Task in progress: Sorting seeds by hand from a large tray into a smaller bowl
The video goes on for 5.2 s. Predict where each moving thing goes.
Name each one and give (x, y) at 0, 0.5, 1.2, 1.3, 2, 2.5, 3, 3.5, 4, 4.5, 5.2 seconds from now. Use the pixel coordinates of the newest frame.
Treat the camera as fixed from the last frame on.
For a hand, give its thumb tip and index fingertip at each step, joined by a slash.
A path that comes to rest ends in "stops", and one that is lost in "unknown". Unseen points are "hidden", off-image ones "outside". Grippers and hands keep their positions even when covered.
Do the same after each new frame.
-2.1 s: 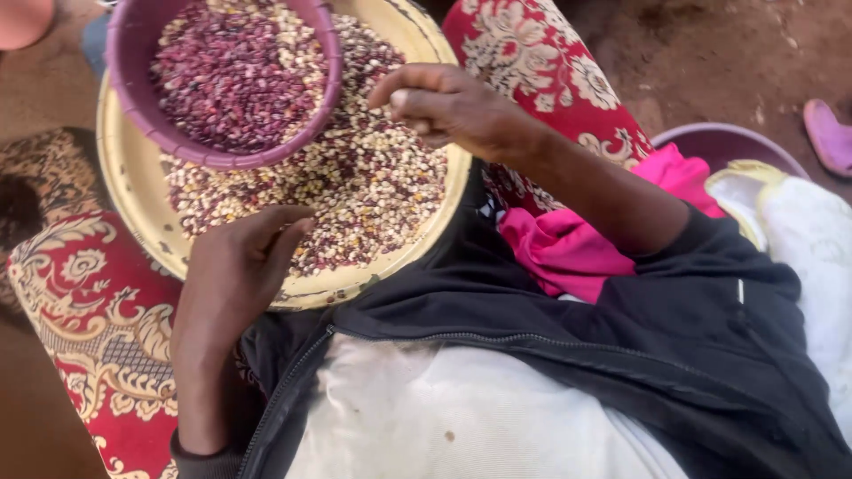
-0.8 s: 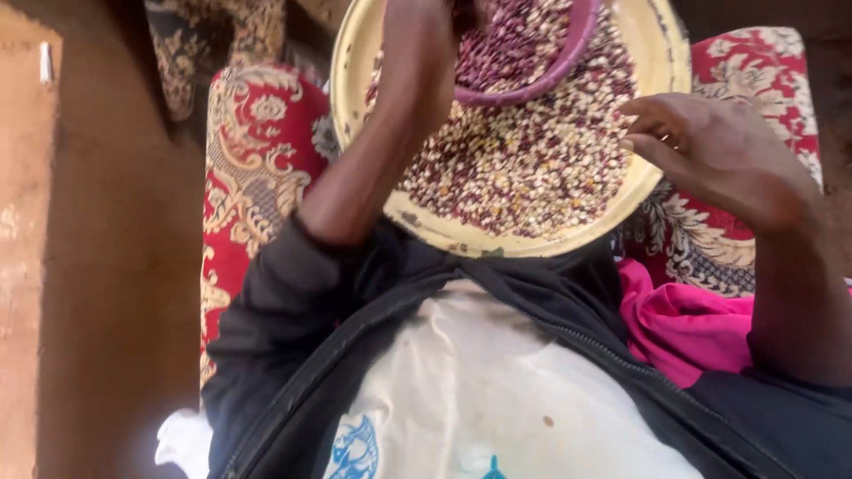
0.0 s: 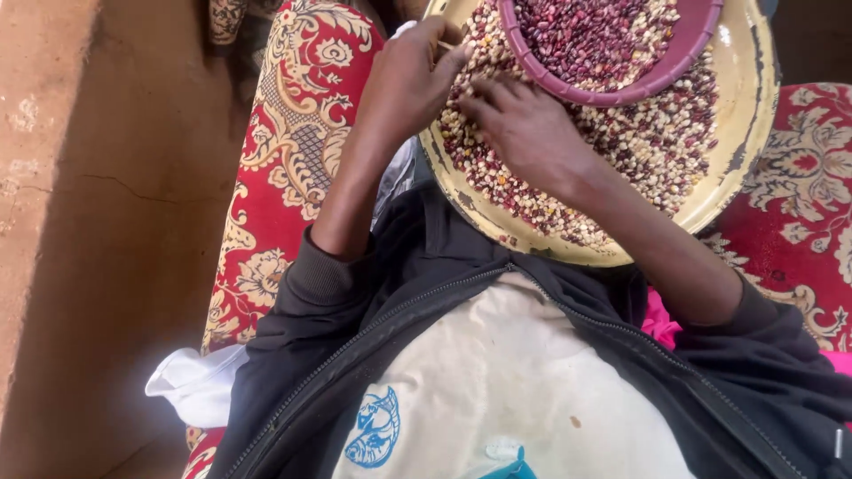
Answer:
left hand: (471, 52)/(464, 61) (505, 95)/(501, 42) (567, 166)/(584, 162) (559, 166)/(577, 168) (552, 163)/(566, 163) (562, 152)/(569, 135) (517, 162)/(523, 161) (529, 186)/(535, 190) (532, 145)/(538, 143) (548, 122)/(535, 134) (531, 132)/(532, 127)
right hand: (478, 144)/(466, 101) (640, 166)/(640, 136) (661, 185)/(607, 148) (660, 185)/(622, 160) (656, 181)/(641, 168) (637, 199)/(623, 180) (620, 202)/(595, 174) (592, 210)/(584, 189) (539, 211)/(541, 199) (583, 179)/(579, 177) (657, 127)/(646, 142)

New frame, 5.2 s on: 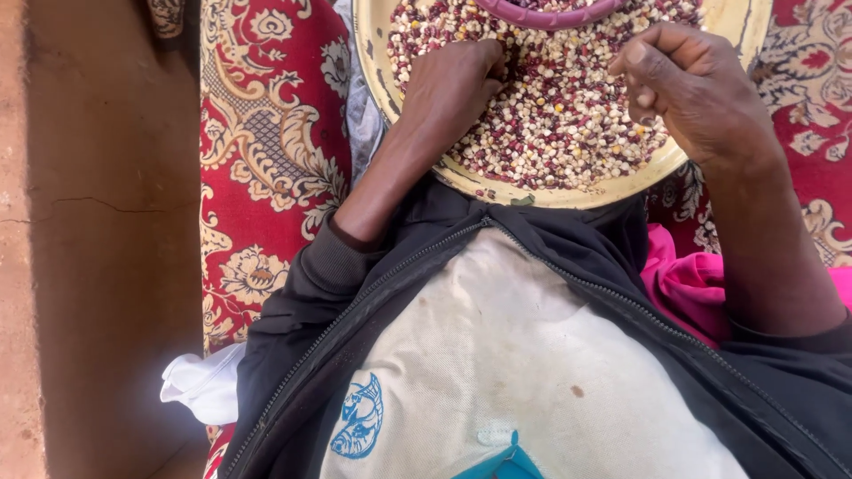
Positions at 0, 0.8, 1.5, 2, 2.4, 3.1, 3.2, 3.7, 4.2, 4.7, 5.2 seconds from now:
left hand: (492, 81)/(491, 77) (505, 36)/(513, 62) (397, 106)/(406, 101) (423, 77)/(418, 77) (472, 69)/(487, 78) (507, 110)/(495, 111) (520, 95)/(497, 99) (518, 43)/(524, 67) (523, 137)/(521, 126) (547, 97)/(535, 107) (531, 42)/(543, 47)
right hand: (622, 53)/(613, 73) (550, 85)/(557, 83) (596, 67)/(598, 74) (504, 140)/(504, 132) (554, 109)/(553, 114) (616, 79)/(622, 98) (602, 94)/(609, 109) (599, 116)/(593, 110) (604, 104)/(607, 104) (591, 97)/(572, 107) (532, 128)/(544, 131)

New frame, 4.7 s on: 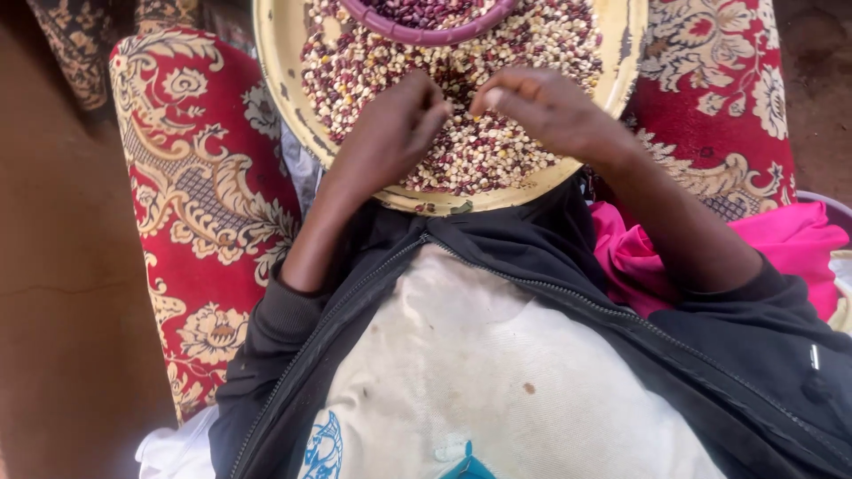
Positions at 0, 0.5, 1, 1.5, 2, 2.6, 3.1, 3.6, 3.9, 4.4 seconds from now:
left hand: (447, 109)/(438, 119) (405, 65)/(418, 67) (404, 109)/(389, 130) (407, 132)/(401, 135) (416, 146)/(420, 147) (395, 78)/(389, 101) (390, 74)/(408, 83) (416, 101)/(400, 116) (410, 126)/(407, 125) (409, 108)/(403, 120)
right hand: (487, 101)/(475, 113) (445, 138)/(457, 139) (462, 127)/(464, 124) (443, 149)/(447, 138) (447, 143)/(453, 137) (478, 94)/(481, 105) (471, 93)/(466, 103) (451, 113)/(460, 129) (448, 148)/(451, 142) (446, 142)/(458, 138)

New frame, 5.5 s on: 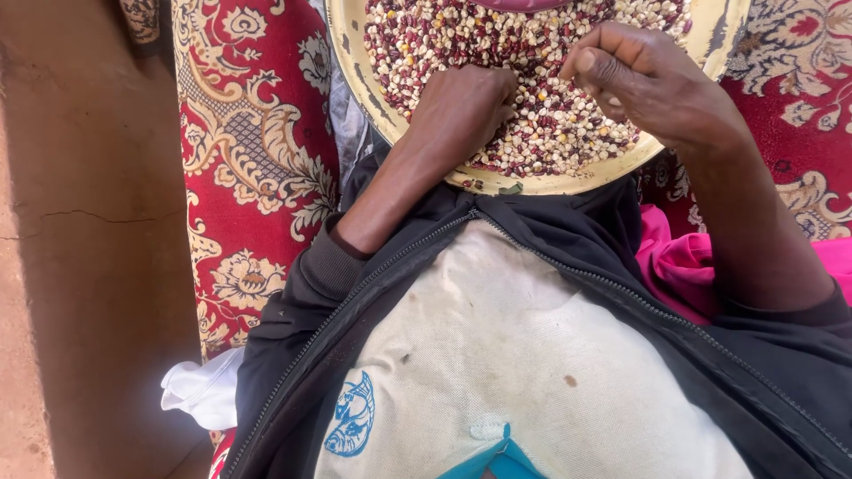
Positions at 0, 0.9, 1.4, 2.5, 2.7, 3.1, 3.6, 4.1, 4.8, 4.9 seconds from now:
handful of red beans: hidden hidden hidden hidden hidden hidden hidden hidden (546, 74) (522, 103)
left hand: (508, 108)/(499, 109) (479, 102)/(481, 96) (490, 119)/(499, 136) (481, 26)/(466, 60) (459, 58)/(458, 61) (489, 83)/(477, 84) (478, 78)/(476, 86) outside/(420, 35) (499, 31)/(548, 83) (500, 32)/(539, 80)
right hand: (577, 56)/(572, 83) (542, 122)/(544, 117) (618, 65)/(606, 60) (552, 93)/(553, 84) (556, 84)/(558, 89) (573, 64)/(575, 63) (580, 34)/(563, 51) (531, 64)/(542, 66) outside/(549, 30) (604, 10)/(535, 36)

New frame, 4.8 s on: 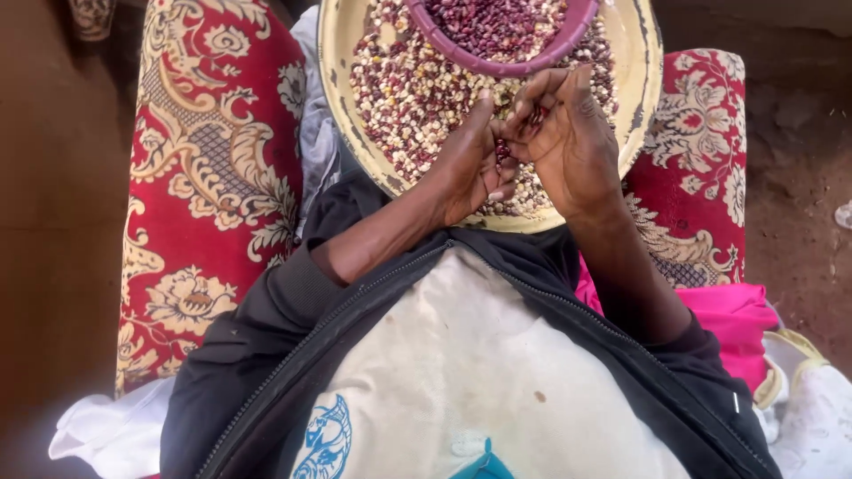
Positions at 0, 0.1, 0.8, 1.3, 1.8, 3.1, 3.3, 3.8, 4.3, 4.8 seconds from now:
large yellow enamel tray: (490, 88) (490, 88) (490, 88) (490, 88) (504, 73) (549, 92) stops
handful of red beans: (528, 125) (502, 148) (492, 78) hidden hidden hidden hidden hidden hidden hidden
left hand: (484, 86)/(519, 134) (484, 88)/(512, 131) (463, 4)/(515, 45) outside (354, 30)/(347, 34) (457, 94)/(435, 71) (471, 107)/(474, 84) (463, 140)/(473, 134) (436, 109)/(432, 107) (479, 117)/(490, 91)
right hand: (586, 75)/(532, 91) (580, 82)/(521, 94) (747, 36)/(656, 32) (664, 128)/(659, 113) (655, 109)/(666, 144) (527, 112)/(537, 86) (507, 118)/(496, 90) (550, 158)/(526, 140) (567, 131)/(556, 113) (511, 127)/(504, 100)

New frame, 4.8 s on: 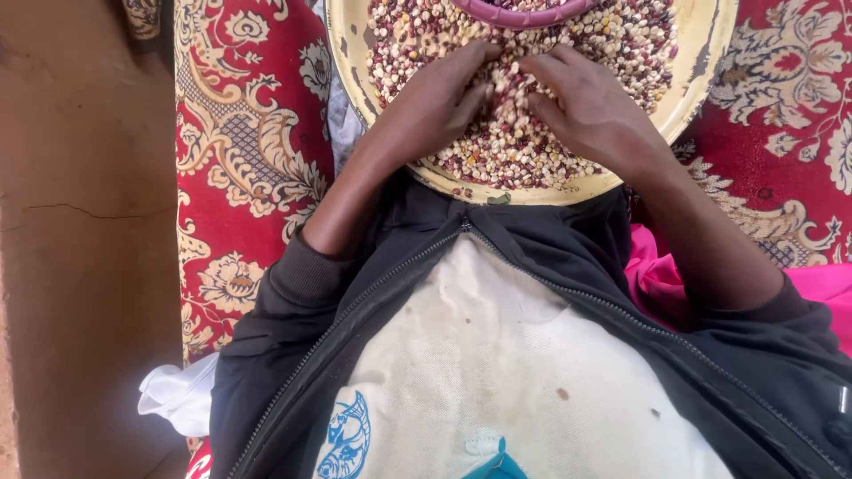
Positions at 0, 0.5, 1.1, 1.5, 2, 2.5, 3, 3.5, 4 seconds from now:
left hand: (490, 89)/(502, 56) (496, 147)/(513, 135) (453, 98)/(455, 97) (480, 135)/(478, 142) (447, 81)/(443, 87) (466, 76)/(458, 82) (508, 127)/(502, 117) (498, 87)/(493, 92) (412, 12)/(424, 19)
right hand: (530, 96)/(523, 65) (570, 142)/(541, 130) (580, 118)/(569, 109) (540, 156)/(532, 149) (530, 92)/(542, 80) (581, 80)/(581, 72) (594, 85)/(589, 86) (600, 70)/(593, 82) (536, 85)/(536, 81)

